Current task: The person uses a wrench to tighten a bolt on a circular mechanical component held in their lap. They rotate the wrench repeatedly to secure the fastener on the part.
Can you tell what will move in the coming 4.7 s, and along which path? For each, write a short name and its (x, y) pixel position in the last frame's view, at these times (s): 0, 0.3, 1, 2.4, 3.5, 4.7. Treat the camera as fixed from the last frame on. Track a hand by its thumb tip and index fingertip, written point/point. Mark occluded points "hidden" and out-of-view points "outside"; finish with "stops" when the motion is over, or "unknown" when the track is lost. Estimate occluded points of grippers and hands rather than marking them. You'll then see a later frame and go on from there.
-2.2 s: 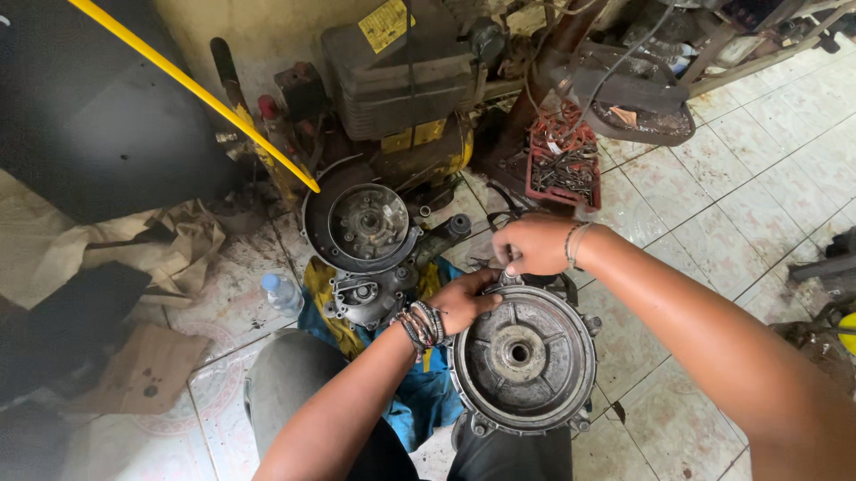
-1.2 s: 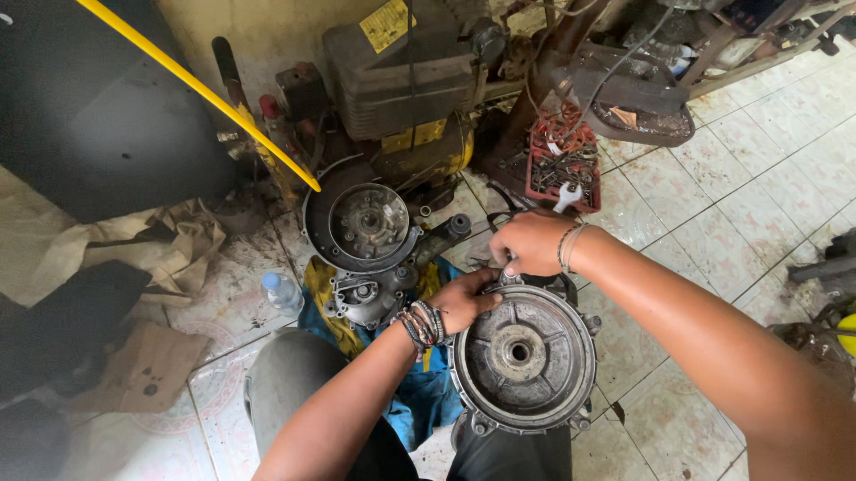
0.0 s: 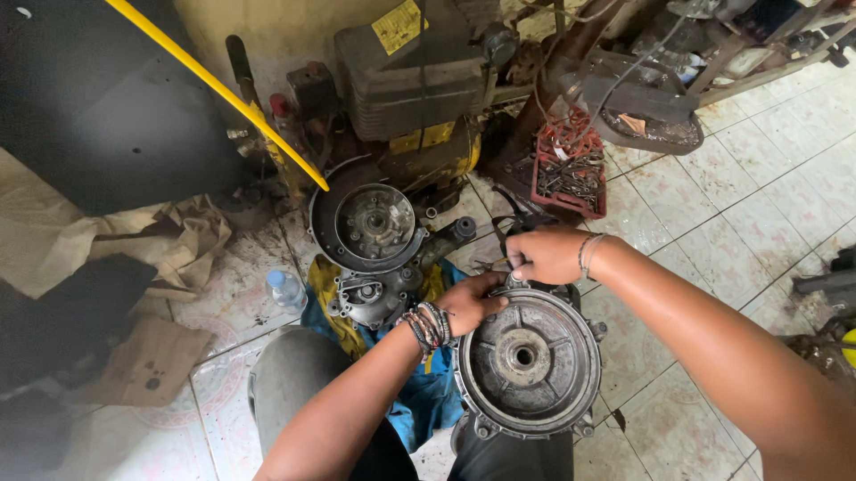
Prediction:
silver combination wrench: (527, 266) (535, 267) (527, 265) (577, 286) (524, 264) (529, 266)

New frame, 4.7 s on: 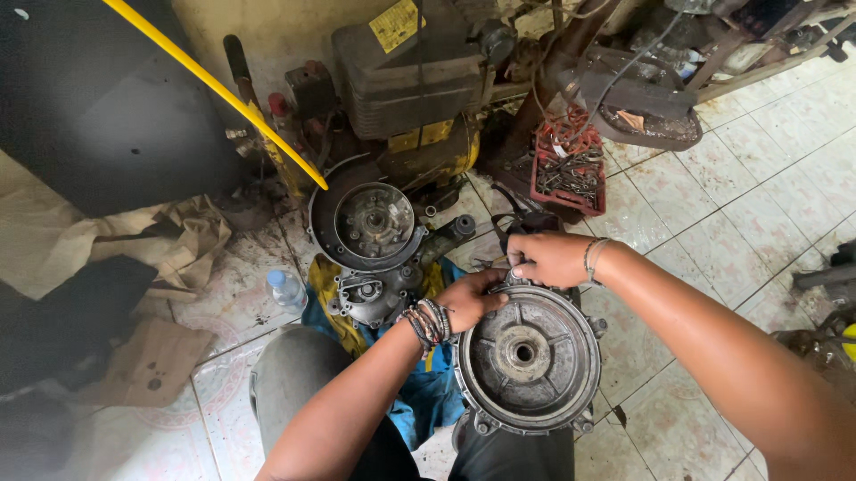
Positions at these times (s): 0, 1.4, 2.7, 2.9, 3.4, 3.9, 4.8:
silver combination wrench: (527, 263) (534, 256) (534, 256) (553, 240) (522, 259) (534, 257) (575, 284)

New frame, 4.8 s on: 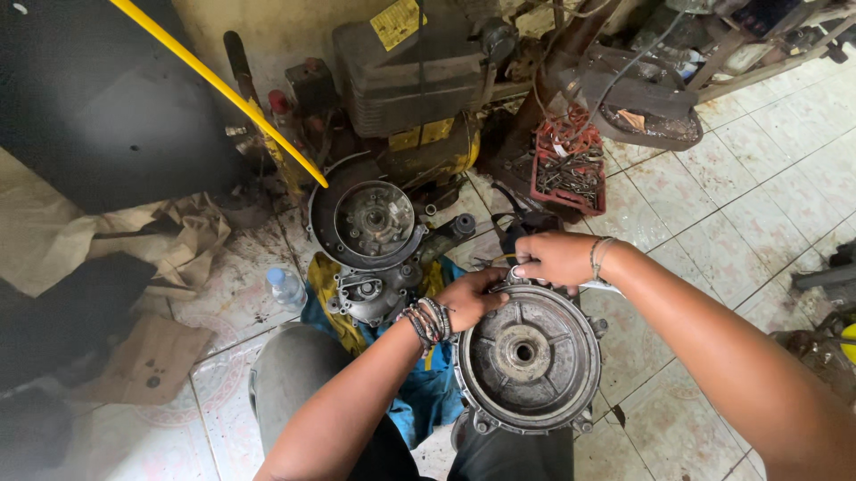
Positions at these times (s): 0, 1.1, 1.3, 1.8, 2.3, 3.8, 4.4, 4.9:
silver combination wrench: (575, 282) (525, 263) (533, 262) (550, 235) (522, 261) (537, 260) (542, 231) (558, 278)

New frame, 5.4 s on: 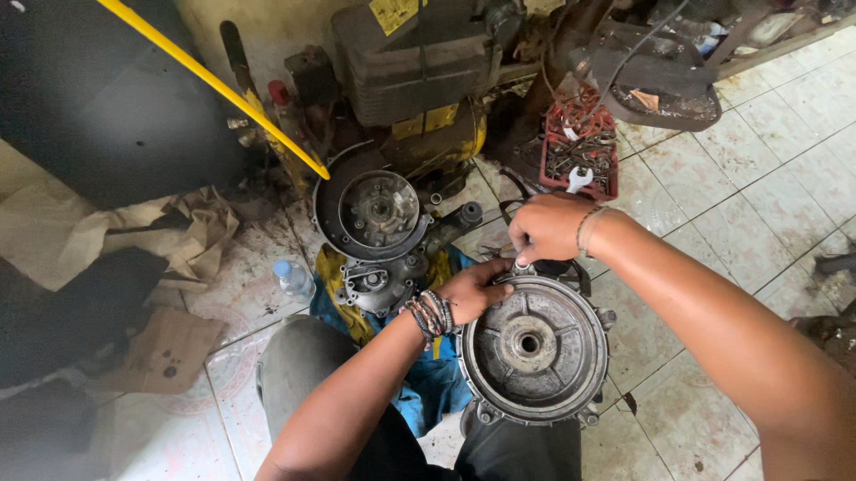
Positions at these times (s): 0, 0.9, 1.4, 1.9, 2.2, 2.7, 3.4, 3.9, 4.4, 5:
silver combination wrench: (552, 219) (545, 256) (560, 227) (562, 233) (538, 262) (543, 245) (540, 255) (579, 264) (553, 226) (548, 223)
right hand: (520, 260)/(522, 255) (529, 258)/(539, 261) (525, 258)/(532, 256) stops

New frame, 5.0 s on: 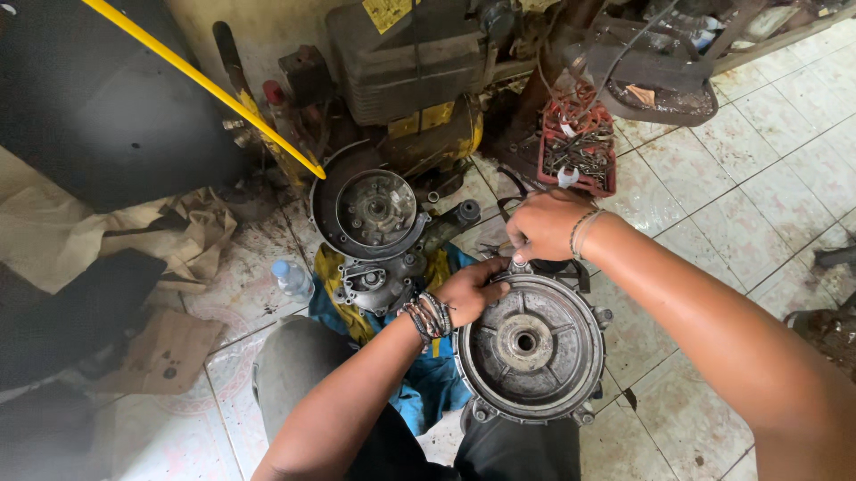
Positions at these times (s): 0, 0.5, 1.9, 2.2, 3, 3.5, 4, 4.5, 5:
silver combination wrench: (544, 218) (575, 253) (536, 217) (552, 227) (562, 245) (561, 285) (553, 251) (541, 226) (549, 248)
left hand: (511, 285)/(520, 264) (514, 285)/(521, 263) (513, 286)/(520, 263) (513, 291)/(521, 270) (521, 296)/(522, 269) stops
right hand: (517, 258)/(527, 253) (525, 256)/(530, 253) (517, 261)/(528, 251) (523, 266)/(532, 258) (531, 261)/(541, 259) (554, 288)/(551, 279) (532, 267)/(535, 263) (527, 264)/(536, 253) (522, 270)/(537, 259)

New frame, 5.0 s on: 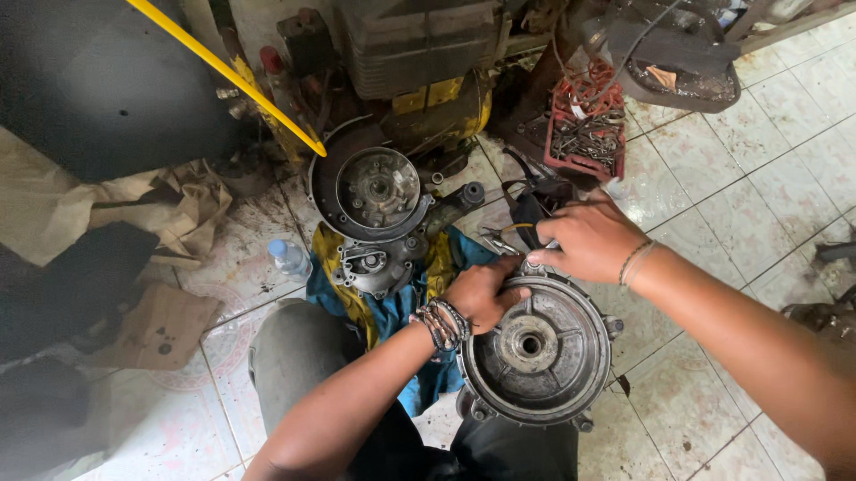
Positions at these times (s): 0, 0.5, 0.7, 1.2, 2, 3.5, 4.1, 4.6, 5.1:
silver combination wrench: (562, 238) (571, 262) (577, 240) (575, 224) (586, 251) (563, 248) (566, 234) (565, 239) (569, 246)
small silver bolt: (534, 262) (533, 265) (534, 266) (532, 264) (537, 264) (536, 275) stops
left hand: (529, 289)/(526, 258) (528, 293)/(526, 261) (530, 294)/(532, 261) (528, 291)/(526, 258) (530, 294)/(528, 260) (531, 305)/(530, 272) stops
right hand: (532, 260)/(548, 249) (546, 266)/(563, 264) (539, 261)/(553, 256) (530, 263)/(554, 258) (543, 258)/(554, 257) (540, 275)/(552, 264) (540, 274)/(557, 260) (537, 278)/(556, 266) (537, 278)/(556, 269)

